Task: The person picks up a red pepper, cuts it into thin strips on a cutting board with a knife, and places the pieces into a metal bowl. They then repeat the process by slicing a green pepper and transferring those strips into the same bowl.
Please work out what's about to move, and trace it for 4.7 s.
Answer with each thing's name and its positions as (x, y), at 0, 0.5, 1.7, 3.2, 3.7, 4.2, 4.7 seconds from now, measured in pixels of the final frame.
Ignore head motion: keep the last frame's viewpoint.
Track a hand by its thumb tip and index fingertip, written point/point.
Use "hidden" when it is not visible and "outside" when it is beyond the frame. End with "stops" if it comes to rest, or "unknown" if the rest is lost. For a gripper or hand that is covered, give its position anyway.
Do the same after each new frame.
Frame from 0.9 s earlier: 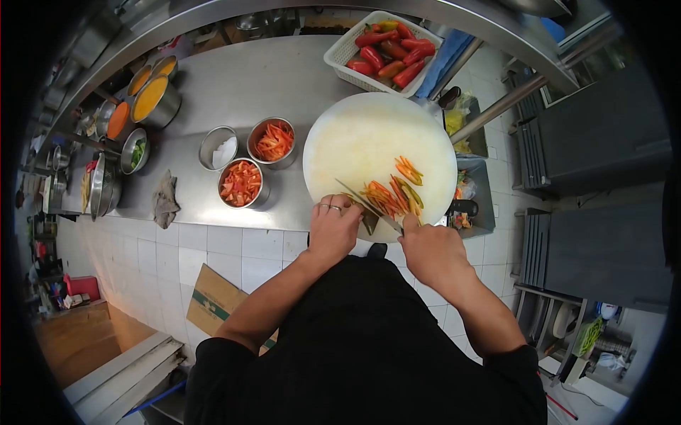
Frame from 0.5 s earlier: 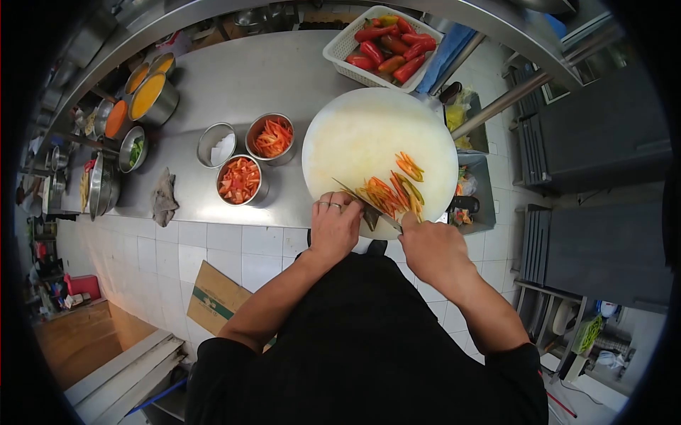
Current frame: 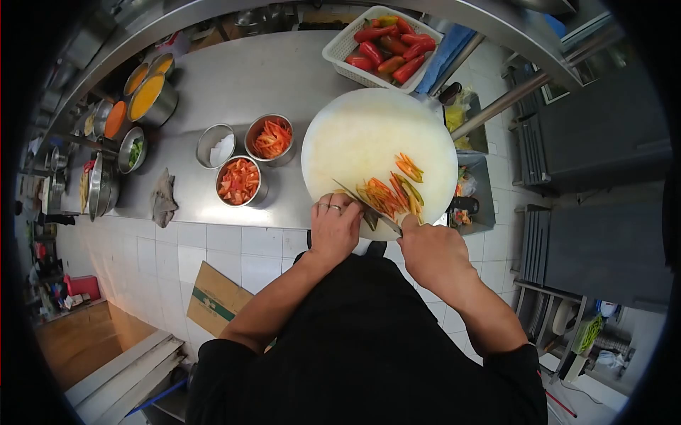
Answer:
black-handled kitchen knife: (381, 214) (375, 212) (372, 213) (431, 221) (318, 153) (313, 165) (281, 157)
bunch of sliced pepper strips: (392, 197) (392, 197) (392, 197) (396, 199) (312, 147) (276, 137) hidden
left hand: (357, 215)/(359, 209) (354, 213)/(357, 210) (353, 212)/(355, 209) (416, 228)/(405, 181) (323, 150)/(313, 137) (282, 118)/(275, 123) (262, 121)/(267, 109)
right hand: (407, 240)/(414, 233) (399, 240)/(412, 234) (395, 236)/(410, 230) (441, 255)/(446, 234) (322, 185)/(328, 160) (322, 192)/(330, 169) (296, 177)/(300, 154)

